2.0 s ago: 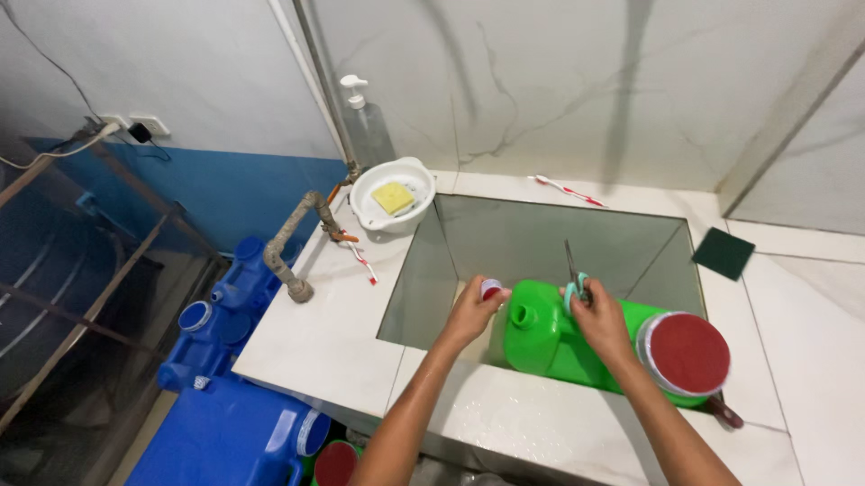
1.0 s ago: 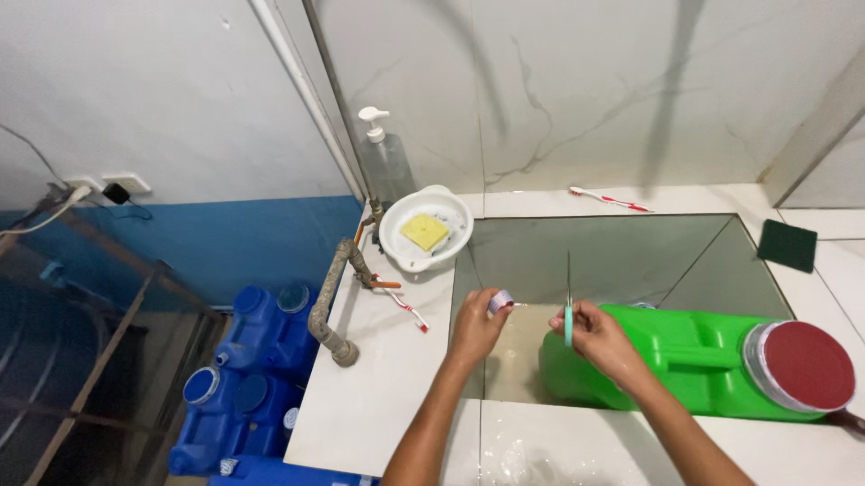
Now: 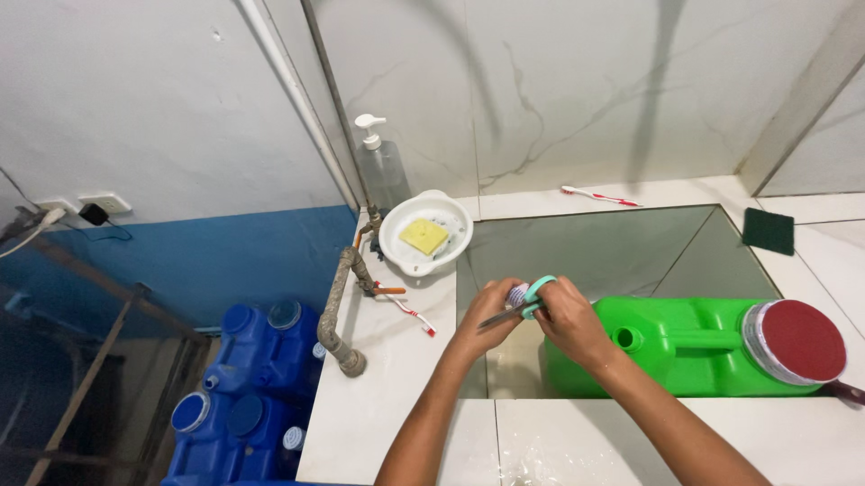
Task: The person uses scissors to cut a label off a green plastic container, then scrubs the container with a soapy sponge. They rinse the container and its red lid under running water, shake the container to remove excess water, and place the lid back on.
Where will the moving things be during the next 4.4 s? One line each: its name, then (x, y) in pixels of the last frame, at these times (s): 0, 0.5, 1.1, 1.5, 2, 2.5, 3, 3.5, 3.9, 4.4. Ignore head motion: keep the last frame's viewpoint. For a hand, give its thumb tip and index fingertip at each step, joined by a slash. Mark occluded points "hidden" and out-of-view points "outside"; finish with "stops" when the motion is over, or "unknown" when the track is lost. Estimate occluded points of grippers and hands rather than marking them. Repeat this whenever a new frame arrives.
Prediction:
green plastic container: (669, 348) (669, 348) (669, 348) (669, 348) (669, 348) (669, 348) (563, 355) (536, 359) (549, 360) (536, 364)
large red lid: (802, 342) (802, 342) (802, 342) (802, 342) (802, 342) (802, 342) (644, 344) (599, 350) (610, 352) (607, 354)
small red cap: (516, 296) (520, 295) (536, 303) (520, 310) (558, 353) (440, 355) stops
teal-handled scissors: (522, 305) (525, 307) (548, 288) (545, 299) (549, 258) (618, 284) (689, 311) (559, 294) (691, 267) (587, 307)
small white printed seal label: (516, 293) (521, 294) (532, 288) (537, 284) (542, 279) hidden hidden hidden hidden hidden
large white printed seal label: (753, 340) (753, 340) (753, 340) (753, 340) (753, 340) (753, 340) (669, 379) (633, 378) stops
left hand: (526, 311)/(524, 287) (531, 304)/(530, 282) (540, 300)/(523, 262) (521, 305)/(500, 273) (560, 351)/(539, 303) (433, 348)/(426, 343) (636, 312)/(633, 298) (607, 377)/(567, 349) (577, 353)/(564, 366) (600, 378)/(586, 364)
right hand: (536, 310)/(537, 296) (544, 311)/(543, 299) (555, 301)/(560, 286) (556, 313)/(551, 289) (551, 268)/(555, 252) (727, 292)/(743, 288) (679, 327)/(684, 317) (550, 293)/(544, 301) (678, 266)/(653, 267) (576, 303)/(570, 312)

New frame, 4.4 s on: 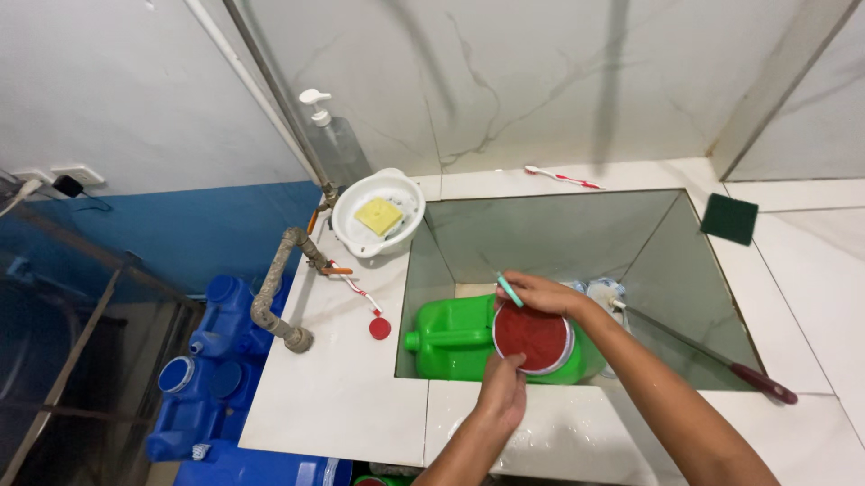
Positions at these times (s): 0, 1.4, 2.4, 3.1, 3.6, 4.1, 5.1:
green plastic container: (487, 340) (513, 344) stops
large red lid: (531, 335) (520, 283) (621, 246) (503, 201) (458, 235) (410, 301) (455, 253)
teal-handled scissors: (508, 289) (525, 313) (639, 250) (723, 226) (777, 281) stops
yellow sponge: (378, 216) (378, 216) (378, 216) (378, 216) (378, 216) (370, 213) (481, 248)
large white printed seal label: (560, 363) (512, 245) (609, 244) (635, 270) hidden hidden hidden
left hand: (524, 358)/(517, 344) (512, 273)/(511, 252) (629, 258)/(624, 239) (503, 220)/(486, 195) (422, 239)/(435, 224) (394, 288)/(405, 274) (435, 236)/(466, 236)
right hand: (499, 285)/(499, 294) (536, 309)/(525, 333) (646, 258)/(653, 242) (723, 242)/(742, 247) (668, 241)/(679, 232) (360, 231)/(354, 204) (477, 249)/(482, 237)

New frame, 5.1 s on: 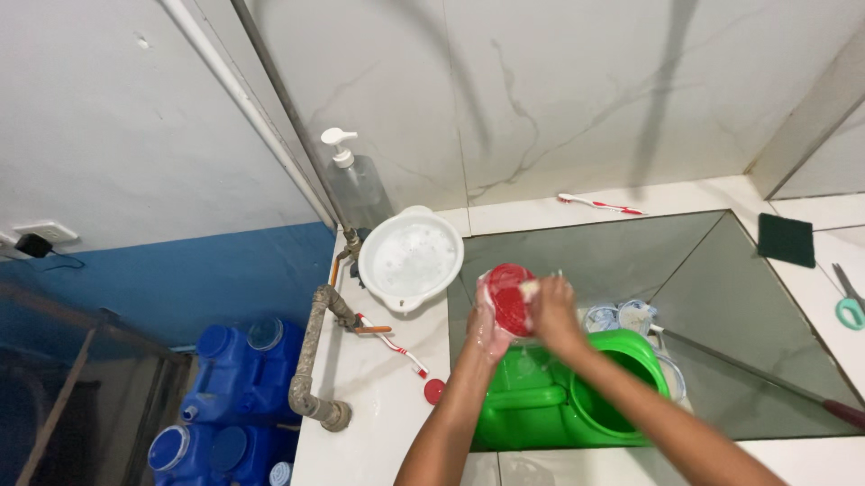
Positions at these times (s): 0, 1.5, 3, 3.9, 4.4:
green plastic container: (568, 398) (568, 398) (590, 340) (560, 334) (537, 351)
large red lid: (510, 300) (416, 385) (395, 400) stops
yellow sponge: (530, 289) (422, 253) (580, 294) (561, 350) (567, 369)
left hand: (486, 282)/(519, 278) (457, 393)/(426, 353) (577, 308)/(553, 319) (519, 319)/(499, 327) (482, 338)/(461, 346)
right hand: (531, 292)/(534, 278) (425, 267)/(425, 249) (601, 303)/(598, 282) (582, 376)/(565, 360) (576, 371)/(565, 352)

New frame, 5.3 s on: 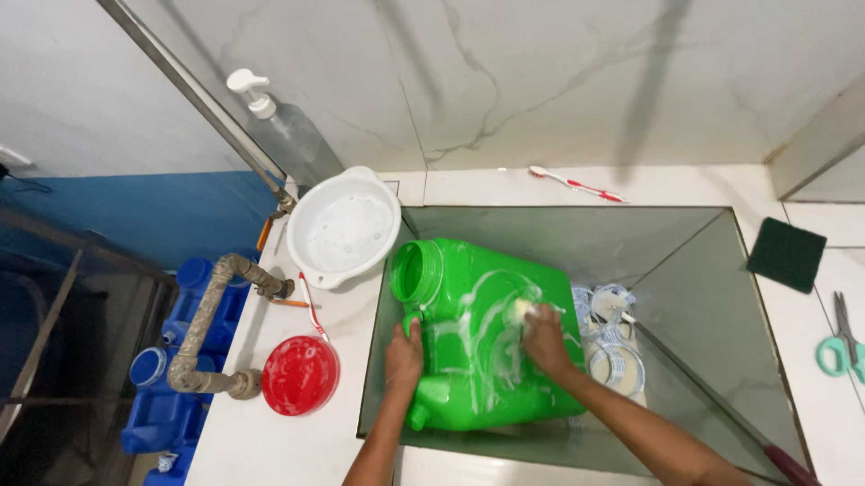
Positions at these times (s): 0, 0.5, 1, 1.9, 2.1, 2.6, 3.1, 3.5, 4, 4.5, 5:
green plastic container: (487, 337) (488, 343) (488, 345) (498, 327) (499, 320) (541, 338) (523, 349) (535, 355) (534, 351) (511, 338) (524, 322)
yellow sponge: (527, 312) (481, 295) (473, 259) (500, 367) (453, 378) (559, 249) (546, 240) (573, 248) (529, 242) (496, 294) (537, 315)
left hand: (414, 323)/(402, 329) (414, 327)/(401, 335) (415, 328)/(400, 333) (426, 298)/(412, 307) (431, 296)/(420, 306) (481, 319)/(472, 322) (481, 301)/(464, 278) (508, 310)/(491, 278) (512, 323)/(496, 294) (441, 283)/(431, 278) (474, 268)/(460, 258)
right hand: (533, 337)/(528, 317) (479, 311)/(474, 287) (482, 281)/(479, 267) (497, 405)/(499, 370) (475, 403)/(466, 377) (585, 248)/(571, 251) (545, 264)/(556, 243) (555, 247)/(552, 241) (550, 236)/(538, 236) (505, 311)/(506, 285) (530, 338)/(536, 311)

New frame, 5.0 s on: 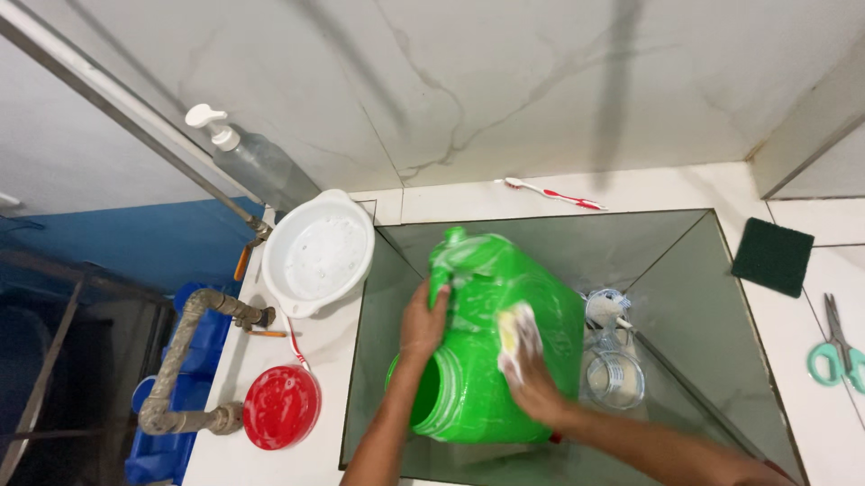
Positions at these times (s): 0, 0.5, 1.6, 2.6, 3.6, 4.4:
green plastic container: (493, 344) (512, 346) (504, 368) (489, 362) (486, 358) (491, 353)
yellow sponge: (514, 331) (512, 343) (477, 285) (522, 319) (479, 291) (330, 261)
left hand: (444, 289)/(432, 278) (467, 282)/(442, 258) (484, 352)/(465, 338) (304, 247)/(275, 239) (457, 326)/(441, 313) (461, 310)/(443, 309)
right hand: (508, 355)/(513, 327) (512, 377)/(507, 327) (480, 292)/(499, 294) (512, 336)/(515, 316) (466, 301)/(489, 284) (473, 237)/(470, 245)

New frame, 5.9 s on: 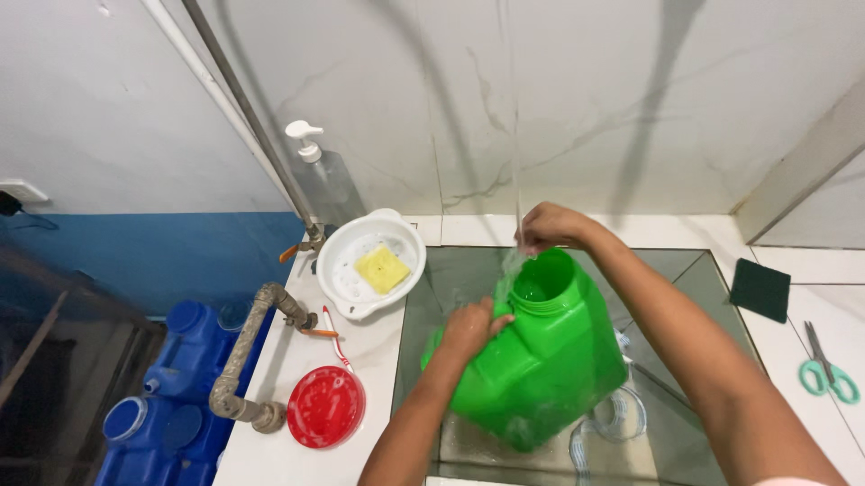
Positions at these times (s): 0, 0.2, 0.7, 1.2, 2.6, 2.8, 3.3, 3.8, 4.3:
green plastic container: (534, 354) (533, 349) (566, 340) (599, 348) (526, 360) (537, 351) (566, 346) (532, 350) (523, 364)
red and white toothbrush: hidden (571, 221) (633, 332) (666, 349) (593, 216) stops
left hand: (512, 319)/(486, 312) (503, 325)/(482, 322) (568, 309)/(548, 302) (607, 315)/(589, 302) (488, 320)/(480, 330) (505, 308)/(488, 300) (571, 302)/(557, 276) (502, 325)/(487, 307) (481, 337)/(462, 328)
right hand: (530, 234)/(527, 239) (576, 229)/(579, 230) (655, 355)/(631, 317) (671, 384)/(655, 331) (512, 245)/(512, 254) (508, 242)/(505, 249) (505, 230)/(501, 239) (506, 236)/(503, 245) (519, 242)/(519, 243)

